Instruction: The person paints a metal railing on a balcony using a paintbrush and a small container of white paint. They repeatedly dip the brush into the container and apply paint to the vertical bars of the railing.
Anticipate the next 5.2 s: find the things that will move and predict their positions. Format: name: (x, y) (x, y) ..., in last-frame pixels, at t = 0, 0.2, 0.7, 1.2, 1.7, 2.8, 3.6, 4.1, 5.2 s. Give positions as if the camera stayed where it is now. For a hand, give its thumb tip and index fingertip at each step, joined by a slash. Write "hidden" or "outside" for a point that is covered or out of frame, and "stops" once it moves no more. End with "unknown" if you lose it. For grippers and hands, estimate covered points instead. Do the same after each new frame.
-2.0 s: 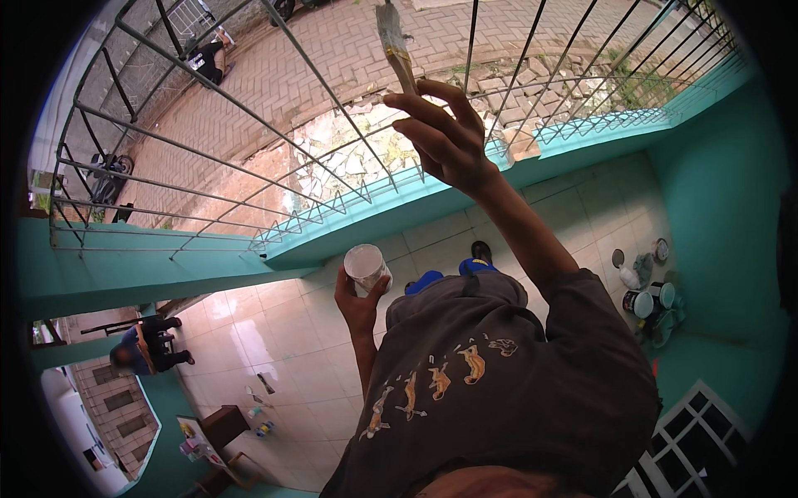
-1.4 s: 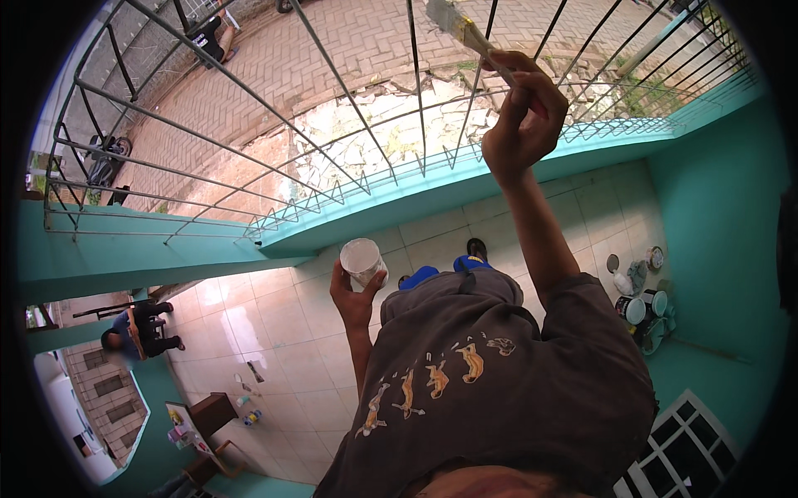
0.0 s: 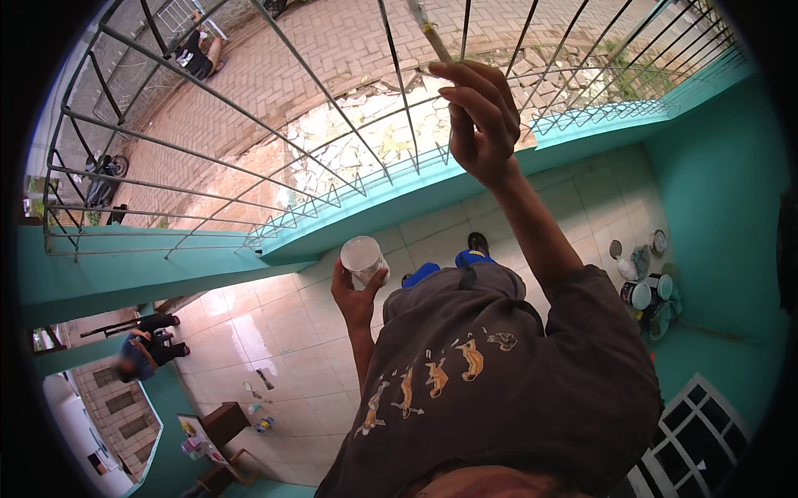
wooden-handled paintbrush: (430, 34) (389, 67) (405, 54) (384, 59) (396, 76) (406, 70) (422, 93) (402, 104) (417, 94)
right hand: (437, 94)/(447, 88) (402, 127)/(403, 125) (395, 136)/(387, 131) (399, 123)/(395, 111) (401, 145)/(397, 137) (417, 120)/(422, 107) (425, 145)/(426, 140) (411, 152)/(411, 147) (445, 130)/(446, 126)

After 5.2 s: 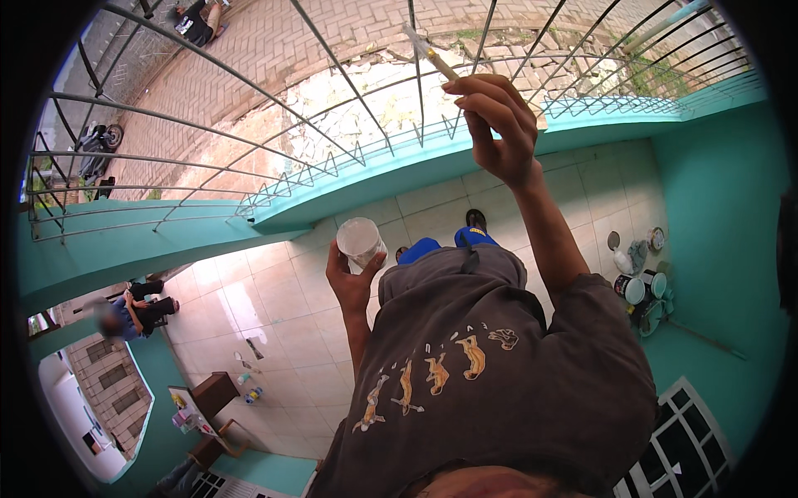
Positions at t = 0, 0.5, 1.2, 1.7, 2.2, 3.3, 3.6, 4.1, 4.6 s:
wooden-handled paintbrush: (436, 60) (460, 27) outside (465, 4) (419, 60) (421, 83) (413, 101) (502, 157) (540, 133)
small white paint cup: (360, 242) (363, 244) (366, 243) (370, 239) (362, 243) (372, 232) (372, 228) (393, 236) (454, 216)
left hand: (383, 253)/(352, 233) (385, 257)/(351, 231) (389, 256)/(356, 234) (393, 254)/(362, 231) (385, 253)/(356, 234) (394, 246)/(365, 224) (395, 243)/(364, 221) (420, 246)/(386, 218) (483, 226)/(443, 201)
right hand: (464, 103)/(468, 99) (488, 72)/(494, 66) (529, 34)/(522, 26) (493, 53)/(495, 46) (419, 125)/(414, 119) (419, 144)/(416, 139) (425, 157)/(420, 153) (542, 169)/(535, 159) (587, 138)/(573, 133)

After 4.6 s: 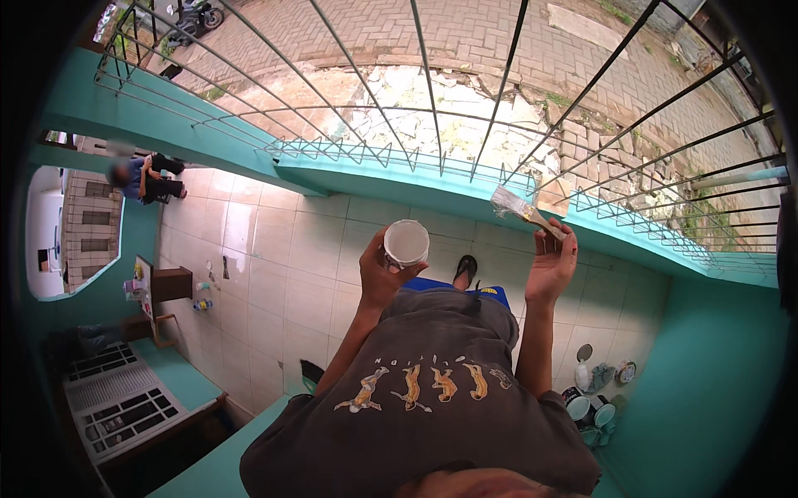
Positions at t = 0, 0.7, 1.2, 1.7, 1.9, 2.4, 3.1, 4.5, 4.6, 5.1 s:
wooden-handled paintbrush: (530, 213) (501, 195) (528, 202) hidden hidden hidden hidden hidden hidden hidden
small white paint cup: (405, 244) (401, 263) (415, 247) (387, 229) (378, 224) (360, 217) (350, 218) stops
left hand: (425, 266)/(403, 227) (422, 279)/(390, 250) (433, 267)/(405, 233) (403, 250)/(382, 214) (391, 247)/(372, 210) (372, 239)/(358, 206) (363, 237)/(349, 204) stops
right hand: (573, 239)/(564, 228) (552, 204)/(542, 197) (580, 210)/(564, 200) unknown

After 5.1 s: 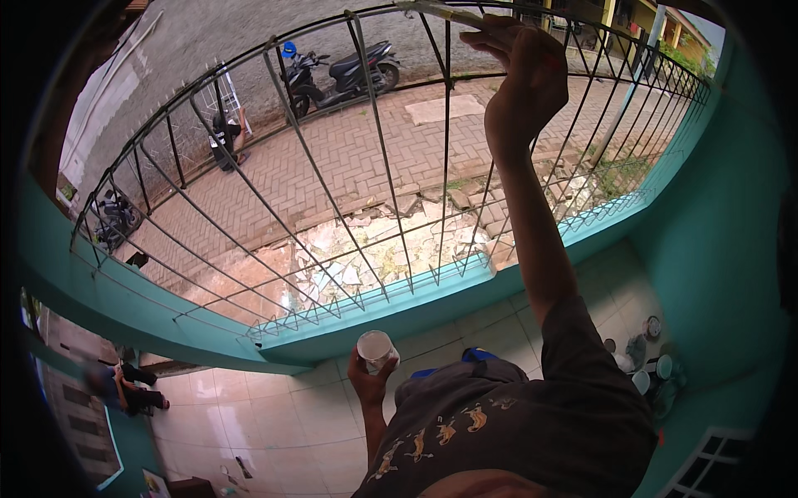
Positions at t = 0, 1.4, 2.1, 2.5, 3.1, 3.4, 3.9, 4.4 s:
wooden-handled paintbrush: (459, 16) (430, 24) (438, 21) (451, 21) (452, 23) (444, 26) (435, 93) (441, 119)
right hand: (524, 34)/(512, 22) (506, 30)/(480, 27) (518, 32)/(491, 25) (504, 58)/(496, 42) (479, 59)/(486, 47) (464, 65)/(474, 51) (475, 137)/(472, 118) (493, 154)/(490, 138)

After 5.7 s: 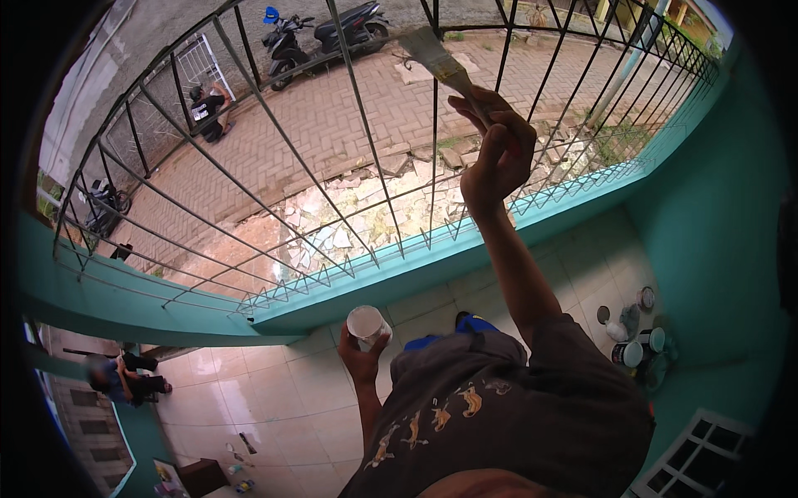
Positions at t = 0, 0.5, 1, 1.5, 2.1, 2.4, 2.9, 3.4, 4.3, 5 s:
wooden-handled paintbrush: (453, 73) (466, 61) (428, 70) (427, 76) (422, 75) (400, 84) (392, 58) (410, 52) (451, 88) (410, 259)
small white paint cup: (367, 326) (366, 325) (366, 323) (366, 326) (369, 323) (365, 322) (367, 322) (366, 325) (374, 325) (423, 342)
left hand: (387, 335)/(358, 316) (386, 334)/(357, 316) (387, 332)/(358, 314) (387, 334)/(358, 317) (390, 332)/(361, 312) (386, 330)/(357, 313) (388, 330)/(359, 312) (387, 332)/(357, 315) (393, 336)/(364, 310) (433, 367)/(420, 319)
right hand: (499, 130)/(499, 110) (514, 105)/(513, 85) (470, 127)/(476, 107) (484, 119)/(484, 105) (479, 112)/(477, 99) (445, 127)/(436, 111) (437, 96)/(424, 84) (469, 81)/(448, 66) (508, 127)/(500, 108) (421, 297)/(410, 292)

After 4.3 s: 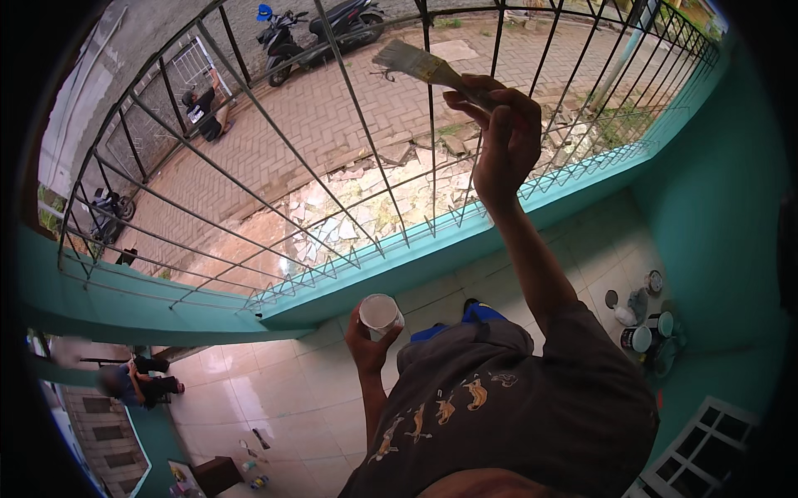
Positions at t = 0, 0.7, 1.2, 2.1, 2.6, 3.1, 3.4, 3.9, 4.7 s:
wooden-handled paintbrush: (443, 73) (413, 249) (384, 253) (350, 254) (352, 248) (346, 255) (338, 259) stops
small white paint cup: (380, 316) (430, 332) (406, 324) (390, 316) (391, 309) (387, 315) (379, 319) stops
left hand: (400, 327)/(370, 302) (440, 357)/(426, 309) (425, 342)/(399, 303) (413, 332)/(383, 297) (414, 322)/(384, 291) (409, 327)/(378, 296) (403, 328)/(373, 299) stops
right hand: (504, 110)/(495, 92) (426, 286)/(414, 282) (402, 284)/(379, 289) (445, 31)/(435, 11) (465, 19)/(463, 12) (439, 56)/(416, 49) (429, 26)/(408, 26) (464, 31)/(450, 36) (453, 27)/(445, 5)

